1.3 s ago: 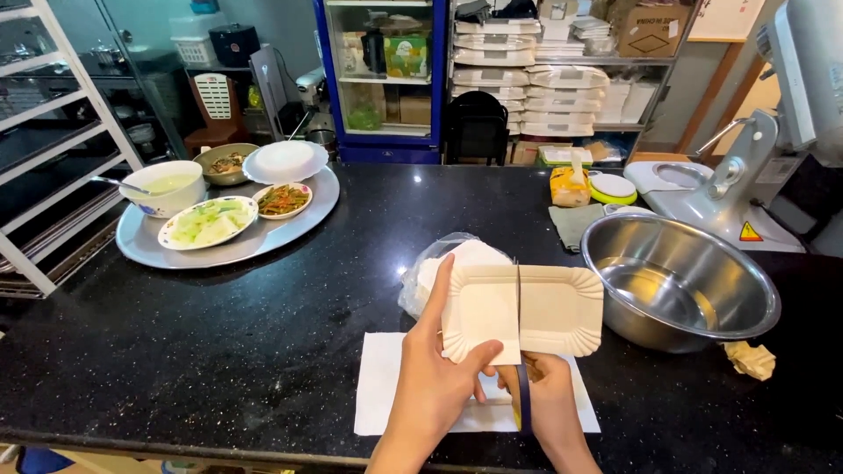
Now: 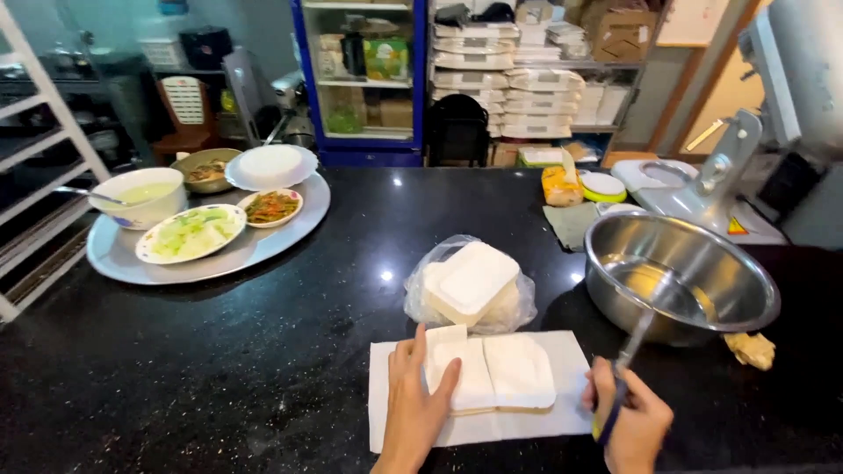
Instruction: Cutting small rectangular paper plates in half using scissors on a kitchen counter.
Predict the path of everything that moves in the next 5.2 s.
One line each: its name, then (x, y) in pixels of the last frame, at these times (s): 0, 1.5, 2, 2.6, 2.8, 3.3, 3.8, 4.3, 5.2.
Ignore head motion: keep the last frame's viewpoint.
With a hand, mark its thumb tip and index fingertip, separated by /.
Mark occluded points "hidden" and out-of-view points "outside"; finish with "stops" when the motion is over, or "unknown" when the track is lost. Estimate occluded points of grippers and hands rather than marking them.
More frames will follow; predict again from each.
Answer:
blue and yellow scissors: (620, 371) (554, 377) (558, 371) (570, 360) (562, 358) (563, 355) (563, 359) (559, 358) (557, 355)
rectangular paper plate: (487, 369) (512, 370) (509, 373) (502, 383) stops
left hand: (456, 361)/(418, 323) (474, 397)/(452, 346) (467, 394)/(449, 348) (464, 390)/(443, 350) (456, 384)/(441, 352) (448, 378)/(446, 360) (442, 372)/(440, 352) (484, 311)/(443, 279) (477, 301)/(440, 273)
right hand: (598, 360)/(585, 377) (538, 385)/(546, 364) (537, 377)/(562, 386) (552, 372)/(557, 373) (552, 372)/(552, 366) stops

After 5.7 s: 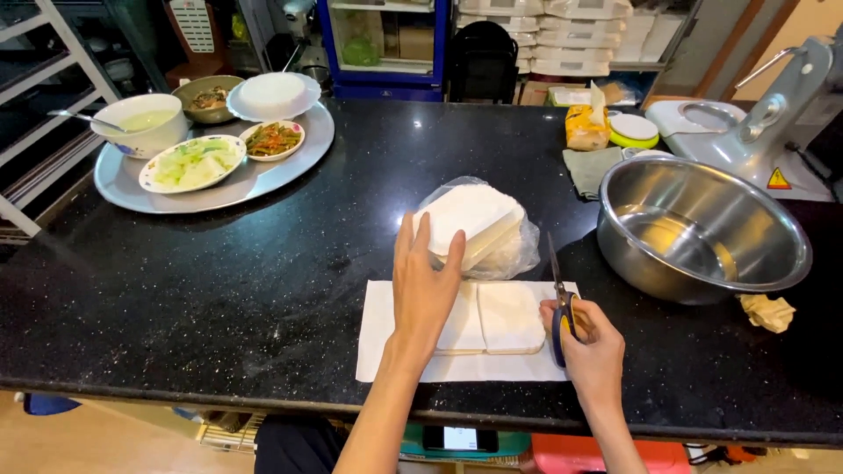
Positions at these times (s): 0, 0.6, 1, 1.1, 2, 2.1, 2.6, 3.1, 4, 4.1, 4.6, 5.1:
blue and yellow scissors: (560, 298) (582, 298) (576, 253) (574, 245) (560, 292) (534, 302) (500, 296) (504, 290) (508, 292) (508, 292) (508, 296) (507, 300)
rectangular paper plate: (465, 217) (467, 213) (463, 207) (470, 204) (478, 201) (474, 171) (493, 191) (500, 202) (505, 204) (506, 205) (507, 208) (505, 216)
left hand: (459, 236)/(426, 215) (468, 233)/(436, 206) (464, 230)/(446, 222) (465, 236)/(448, 215) (452, 222)/(435, 197) (447, 194)/(428, 168) (462, 207)/(458, 193) (469, 215)/(461, 202) (474, 215)/(469, 197) (475, 217)/(470, 195) (490, 242)/(429, 160) (488, 250)/(439, 167)
right hand: (542, 314)/(549, 305) (559, 309)/(566, 302) (552, 261)/(545, 270) (553, 244)/(541, 250) (539, 306)/(531, 310) (514, 325)/(507, 315) (483, 305)/(475, 313) (487, 300)/(480, 306) (489, 297)/(486, 309) (490, 298)/(490, 313) (490, 302)/(495, 326) (490, 303)/(490, 325)

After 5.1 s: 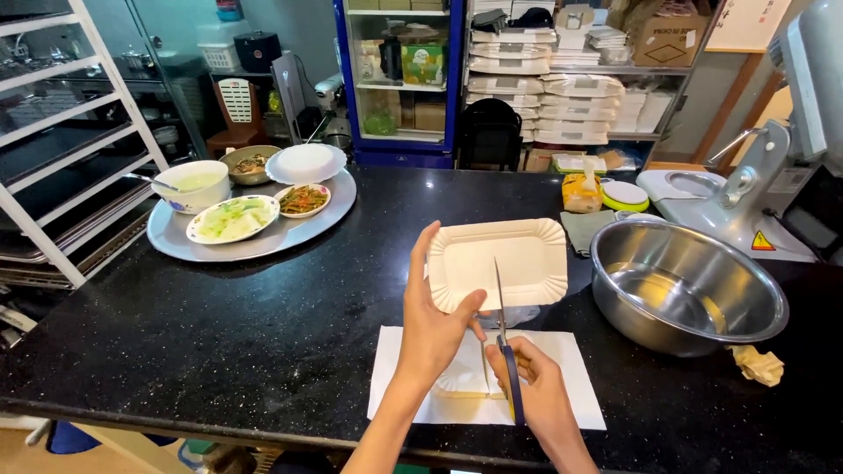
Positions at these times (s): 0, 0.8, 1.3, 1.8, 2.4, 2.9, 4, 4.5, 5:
blue and yellow scissors: (504, 341) (508, 340) (510, 341) (519, 345) (515, 351) (504, 384) (571, 360) (570, 363) (583, 356)
rectangular paper plate: (498, 265) (500, 279) (506, 286) (514, 299) (510, 310) (471, 329) (485, 354) (483, 353) (472, 360)
left hand: (483, 293)/(443, 224) (484, 306)/(445, 234) (485, 313)/(447, 240) (494, 326)/(458, 251) (490, 338)/(454, 263) (487, 350)/(446, 282) (476, 389)/(435, 322) (477, 390)/(437, 320) (470, 374)/(431, 320)
right hand: (489, 343)/(490, 365) (484, 342)/(506, 370) (487, 344)/(502, 373) (494, 336)/(503, 373) (490, 347)/(498, 381) (487, 349)/(486, 409) (550, 357)/(544, 387) (551, 359)/(544, 387) (565, 348)/(552, 374)

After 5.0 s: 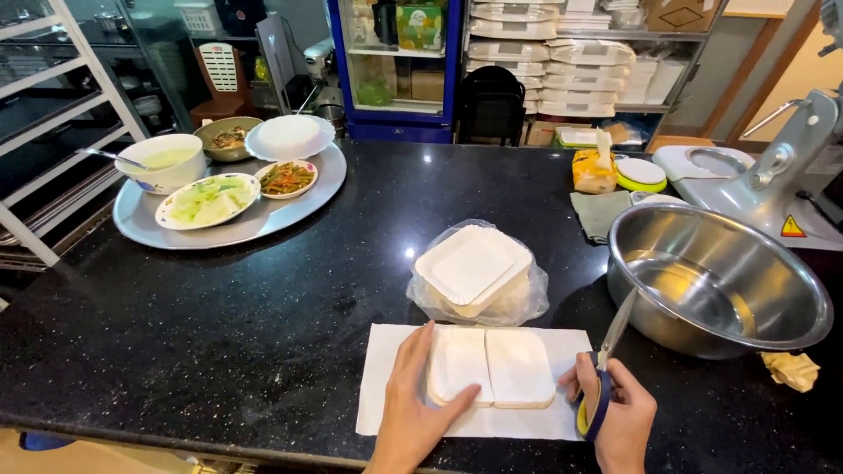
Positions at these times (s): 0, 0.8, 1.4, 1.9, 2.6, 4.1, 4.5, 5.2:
blue and yellow scissors: (602, 365) (593, 355) (504, 356) (507, 343) (510, 341) (520, 345) (524, 338) (529, 345)
rectangular paper plate: (473, 265) (463, 260) (500, 210) (505, 252) (508, 261) (521, 268) (534, 283) (536, 306)
left hand: (474, 386)/(430, 322) (435, 289)/(399, 256) (456, 234)/(432, 195) (459, 259)/(456, 233) (465, 268)/(456, 238) (496, 295)/(460, 197) (504, 310)/(472, 209) (504, 332)/(479, 230)
right hand: (581, 355)/(566, 383) (569, 358)/(569, 378) (477, 378)/(482, 376) (491, 352)/(477, 357) (487, 344)/(482, 365) (496, 346)/(495, 371) (501, 345)/(502, 370) (502, 340)/(498, 367)

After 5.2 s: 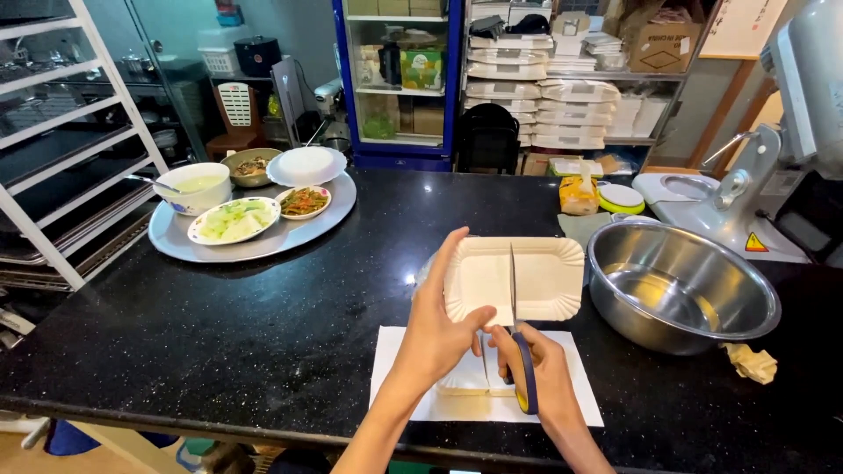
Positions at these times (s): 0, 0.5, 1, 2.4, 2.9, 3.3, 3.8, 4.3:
blue and yellow scissors: (516, 332) (512, 340) (511, 353) (588, 335) (556, 346) (541, 349) (540, 353) (547, 350)
rectangular paper plate: (512, 279) (507, 289) (509, 304) (482, 356) stops
left hand: (492, 310)/(471, 229) (487, 319)/(466, 238) (486, 334)/(467, 252) (468, 365)/(434, 311) (485, 393)/(448, 321) (485, 393)/(449, 323) (485, 392)/(457, 329) (486, 392)/(458, 325)
right hand: (493, 327)/(491, 352) (485, 334)/(493, 365) (491, 340)/(479, 364) (561, 336)/(561, 340) (533, 352)/(545, 355) (525, 361)/(543, 363) (525, 363)/(543, 364) (530, 357)/(553, 367)

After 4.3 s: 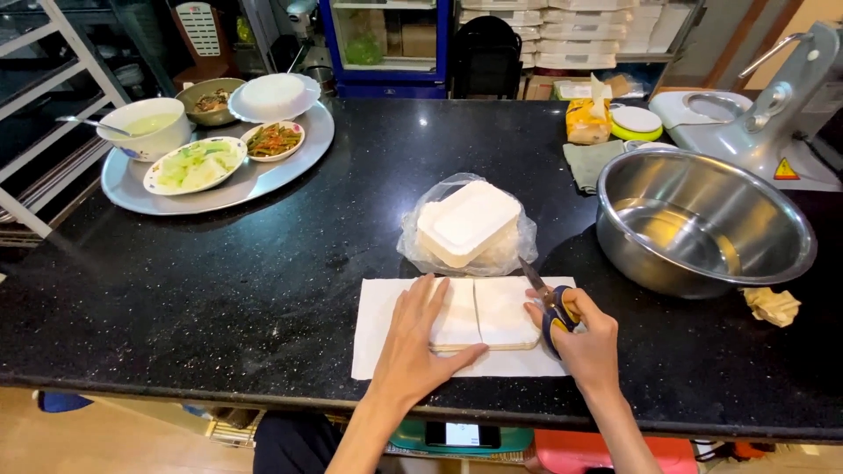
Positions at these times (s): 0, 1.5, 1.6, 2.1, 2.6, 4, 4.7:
blue and yellow scissors: (548, 303) (581, 281) (591, 277) (651, 315) (573, 301) (507, 263) (501, 286)
rectangular paper plate: (470, 216) (460, 225) (421, 230) (210, 297) (342, 263) (409, 142) (489, 204)
left hand: (479, 350)/(448, 280) (449, 242)/(428, 215) (421, 250)/(393, 223) (250, 329)/(249, 312) (355, 299)/(338, 279) (399, 157)/(395, 150) (460, 214)/(455, 195)
right hand: (529, 310)/(553, 321) (563, 289)/(568, 289) (572, 286)/(573, 287) (614, 301)/(605, 319) (566, 323)/(574, 310) (485, 286)/(485, 271) (490, 289)/(473, 300)

